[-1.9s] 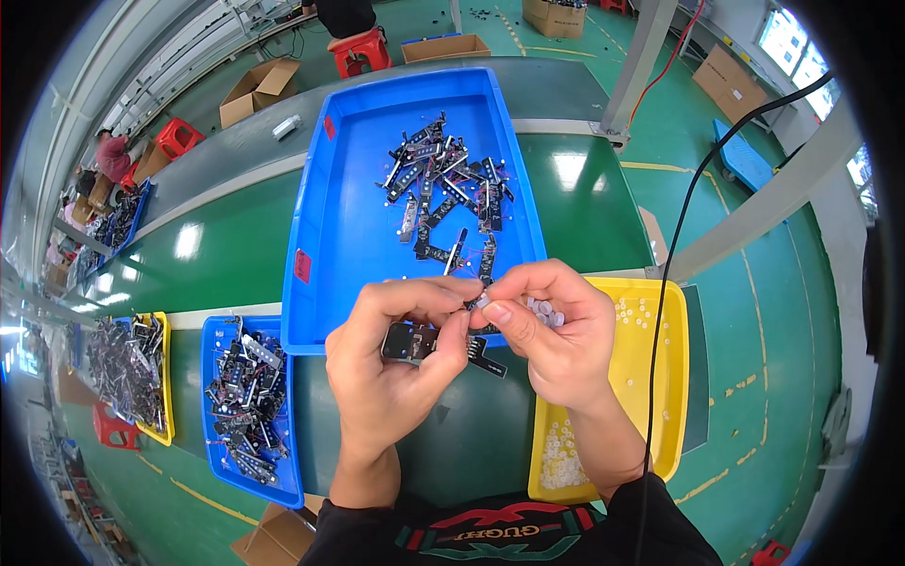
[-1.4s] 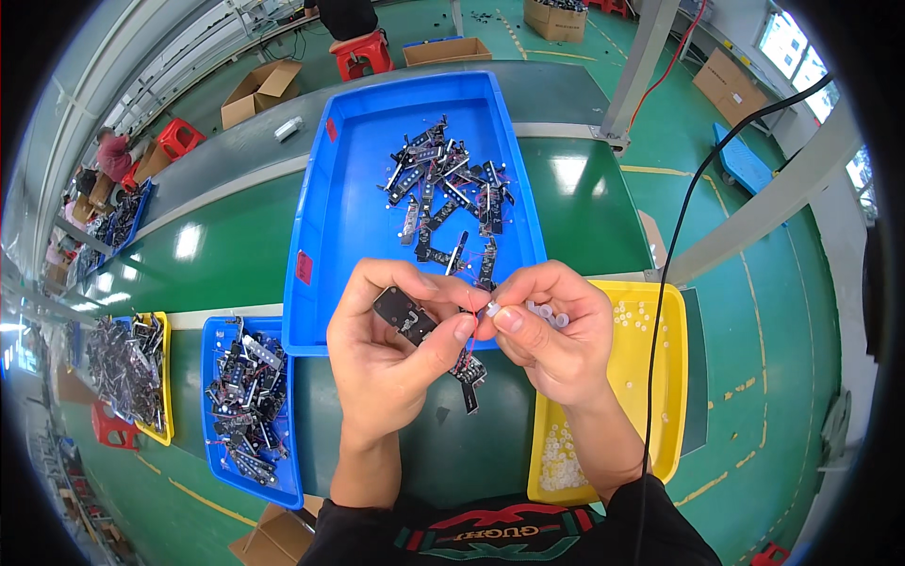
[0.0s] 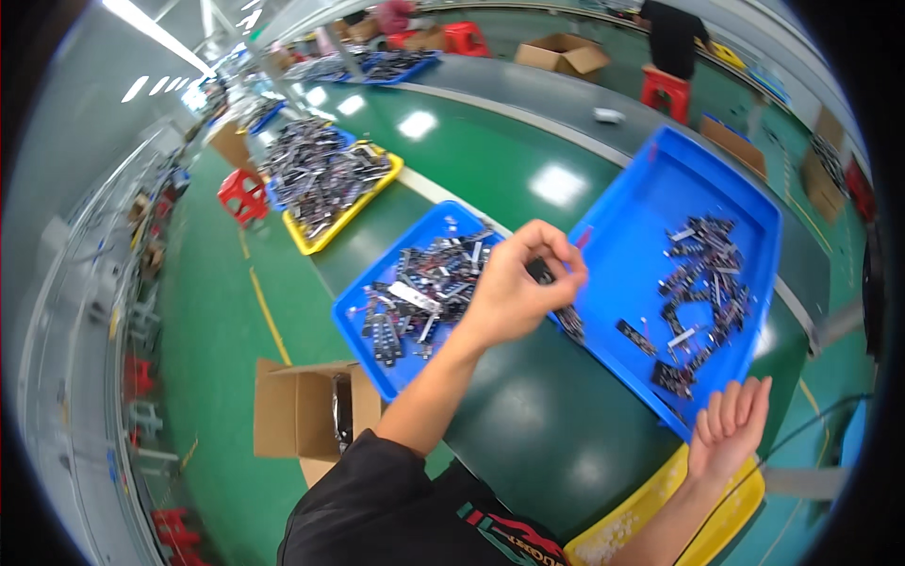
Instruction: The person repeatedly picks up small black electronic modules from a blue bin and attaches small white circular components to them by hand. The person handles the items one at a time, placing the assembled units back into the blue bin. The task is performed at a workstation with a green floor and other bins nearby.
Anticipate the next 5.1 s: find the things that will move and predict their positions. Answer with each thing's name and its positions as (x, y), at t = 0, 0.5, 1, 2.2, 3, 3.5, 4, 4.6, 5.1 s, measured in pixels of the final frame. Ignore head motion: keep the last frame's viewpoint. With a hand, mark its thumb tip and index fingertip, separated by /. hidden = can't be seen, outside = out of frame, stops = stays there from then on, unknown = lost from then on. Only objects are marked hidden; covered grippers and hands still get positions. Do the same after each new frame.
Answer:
black circuit module: (557, 300) (437, 230) hidden hidden hidden hidden hidden hidden hidden
black circuit module: (636, 337) (636, 337) (636, 337) (696, 340) (685, 395) (652, 456) (621, 500) (630, 467) (630, 450)
handful of small white caps: hidden hidden hidden (735, 384) hidden hidden hidden (671, 495) (664, 498)
left hand: (581, 282)/(568, 261) (441, 212)/(442, 204) (544, 242)/(543, 225) (704, 322)/(715, 305) (699, 401)/(716, 392) (636, 549)/(663, 553) (653, 493)/(663, 502) (642, 470)/(657, 459) (643, 462)/(661, 434)
right hand: (766, 382)/(744, 418) (749, 368)/(743, 366) (757, 380)/(757, 361) (752, 367)/(746, 370) (767, 407)/(758, 395) unknown

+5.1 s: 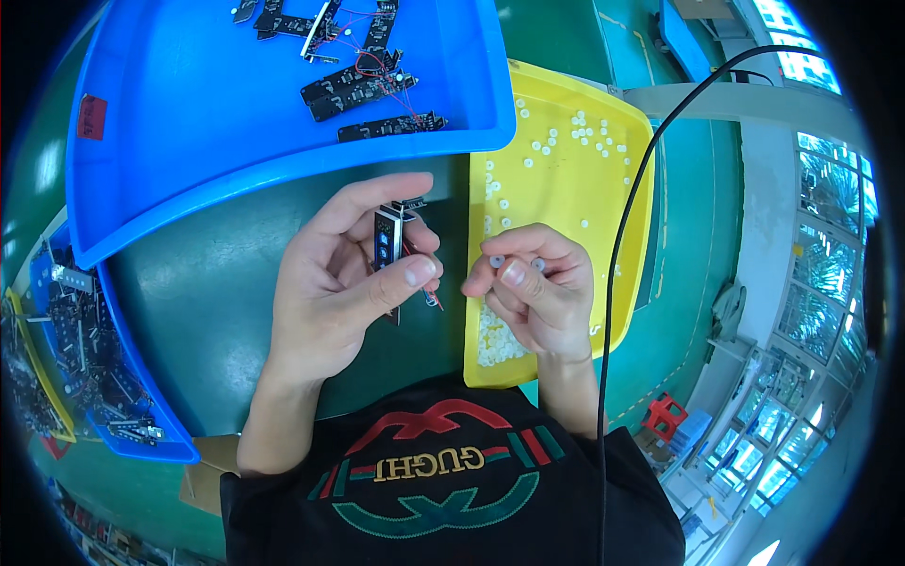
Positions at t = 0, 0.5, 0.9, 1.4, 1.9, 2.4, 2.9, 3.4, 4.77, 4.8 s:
black circuit module: (389, 252) (374, 243) (381, 243) (390, 263) (396, 271) (364, 282) (161, 385) (105, 482) hidden hidden
handful of small white caps: (525, 265) (514, 275) (507, 291) (507, 302) (509, 325) hidden hidden hidden hidden hidden
left hand: (426, 260)/(416, 180) (417, 280)/(392, 166) (428, 287)/(391, 159) (421, 303)/(402, 162) (435, 314)/(418, 171) (414, 294)/(379, 176) (155, 383)/(113, 324) (85, 455)/(82, 471) (320, 70)/(306, 18) (322, 73)/(306, 22)
right hand: (513, 265)/(489, 246) (482, 282)/(469, 255) (451, 294)/(453, 264) (443, 310)/(456, 278) (434, 317)/(456, 290) (443, 313)/(454, 276) (491, 267)/(467, 277) (355, 292)/(348, 280) (427, 316)/(432, 301) (427, 315)/(432, 300)

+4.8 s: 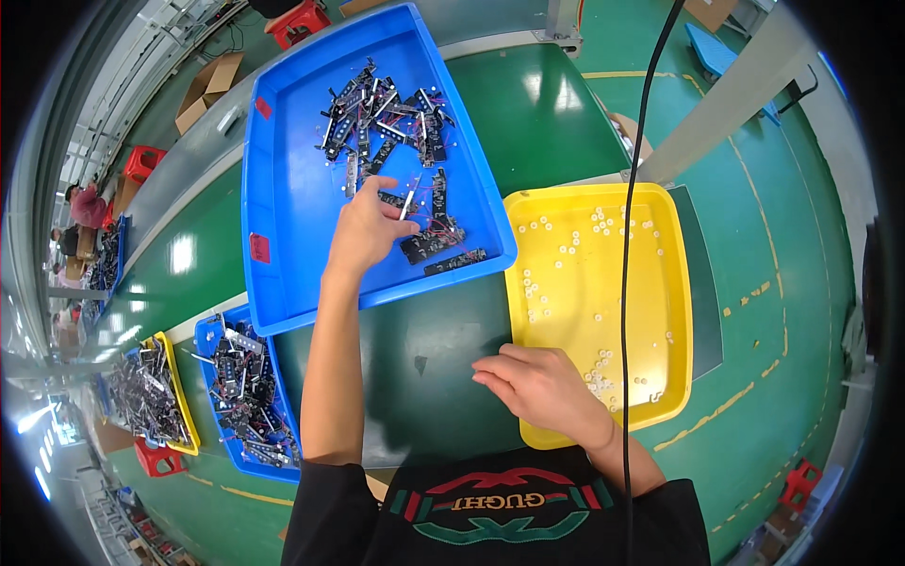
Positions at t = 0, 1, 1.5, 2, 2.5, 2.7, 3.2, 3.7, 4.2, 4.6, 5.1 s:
black circuit module: (409, 200) (345, 214) (394, 292) (416, 327) (427, 350) (431, 345) (432, 379) (385, 401) (259, 432) hidden hidden
left hand: (412, 227)/(394, 191) (371, 231)/(362, 210) (410, 307)/(427, 288) (450, 330)/(439, 280) (464, 341)/(467, 320) (470, 345)/(475, 327) (485, 378)/(485, 354) (422, 400)/(416, 391) (267, 423)/(254, 420) (281, 374)/(275, 366) (399, 222)/(371, 210)
right hand: (485, 380)/(489, 369) (473, 349)/(469, 336) (505, 320)/(486, 308) (480, 336)/(474, 314) (484, 343)/(484, 322) (487, 343)/(490, 322) (485, 365)/(491, 337) (475, 389)/(483, 389) (589, 288)/(589, 317) (587, 307)/(596, 334) (570, 329)/(555, 327)

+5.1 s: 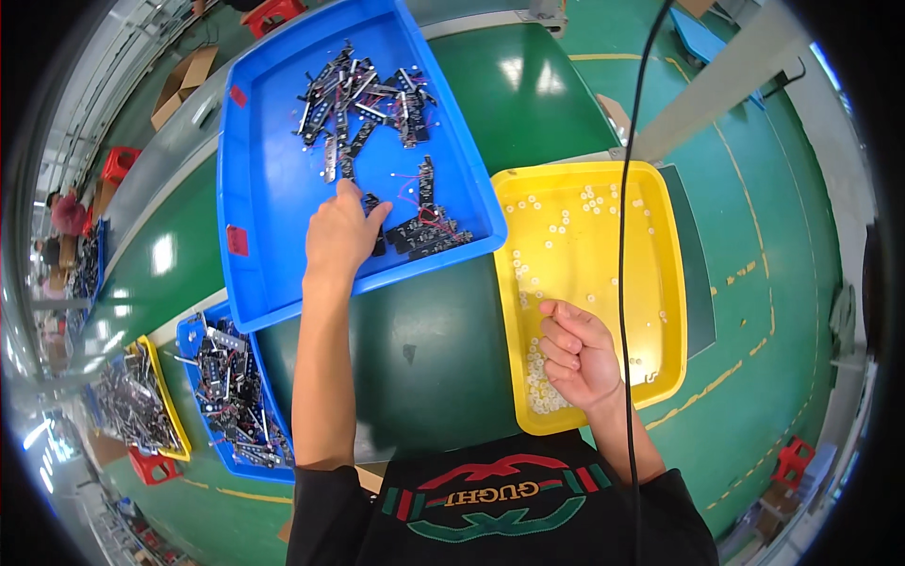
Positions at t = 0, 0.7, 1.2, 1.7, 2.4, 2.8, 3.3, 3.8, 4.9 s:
black circuit module: (375, 226) (382, 271) (452, 317) (487, 321) (500, 321) (498, 323) (303, 341) (195, 450) hidden
black circuit module: (416, 231) (416, 231) (416, 231) (416, 231) (416, 231) (416, 231) hidden hidden (434, 222)
handful of small white caps: hidden (562, 330) (574, 331) (586, 332) (585, 325) (585, 328) hidden hidden (564, 343)
left hand: (383, 206)/(354, 195) (362, 242)/(366, 213) (477, 303)/(456, 283) (519, 312)/(494, 288) (531, 315)/(517, 301) (537, 327)/(527, 300) (339, 331)/(295, 318) (203, 433)/(189, 430) (425, 202)/(408, 184)
right hand: (565, 311)/(550, 310) (557, 312)/(534, 309) (548, 324)/(529, 322) (549, 324)/(535, 308) (553, 313)/(549, 306) (554, 320)/(548, 317) (611, 286)/(602, 327) (584, 285)/(568, 294) (560, 318)/(534, 316)

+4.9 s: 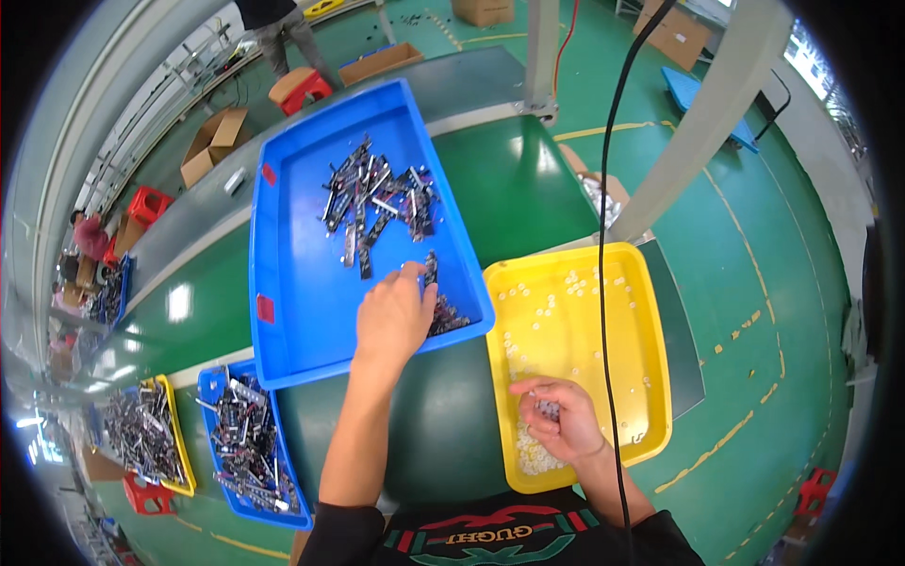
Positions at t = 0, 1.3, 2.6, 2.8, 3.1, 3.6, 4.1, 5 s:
black circuit module: (436, 307) (395, 277) (462, 411) (461, 415) (461, 417) (459, 408) (348, 400) hidden
left hand: (428, 290)/(414, 274) (392, 280)/(389, 268) (494, 443)/(463, 376) (496, 443)/(472, 386) (496, 441)/(474, 390) (496, 426)/(470, 382) (381, 397)/(345, 380) (212, 462)/(205, 455)
right hand: (544, 389)/(520, 388) (532, 388)/(519, 380) (510, 420)/(511, 408) (507, 431)/(508, 422) (506, 439)/(506, 430) (505, 436)/(503, 429) (578, 352)/(579, 383) (558, 356)/(561, 375)

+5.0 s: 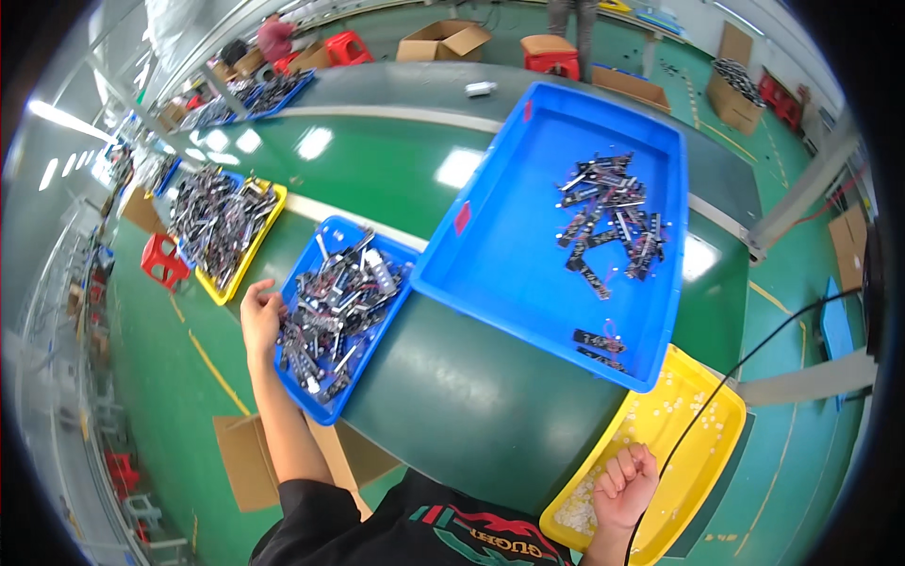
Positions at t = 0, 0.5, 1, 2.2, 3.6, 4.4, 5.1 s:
black circuit module: (598, 341) (598, 341) (606, 343) (598, 256) (536, 285) stops
black circuit module: (602, 359) (602, 359) (602, 359) (579, 235) (627, 331) (622, 408) (612, 418)
handful of small white caps: hidden hidden (620, 462) (616, 468) hidden (647, 469) (635, 470)
left hand: (275, 294)/(271, 283) (340, 248)/(331, 228) (598, 345)/(611, 323) (585, 250)/(601, 252) (622, 337)/(629, 327) (617, 446)/(631, 400) (612, 458)/(626, 414)
right hand: (648, 446)/(642, 462) (645, 455)/(641, 469) (631, 448)/(619, 443) (622, 452)/(617, 439) (630, 456)/(625, 446) (623, 461)/(633, 444) (609, 458)/(616, 445)

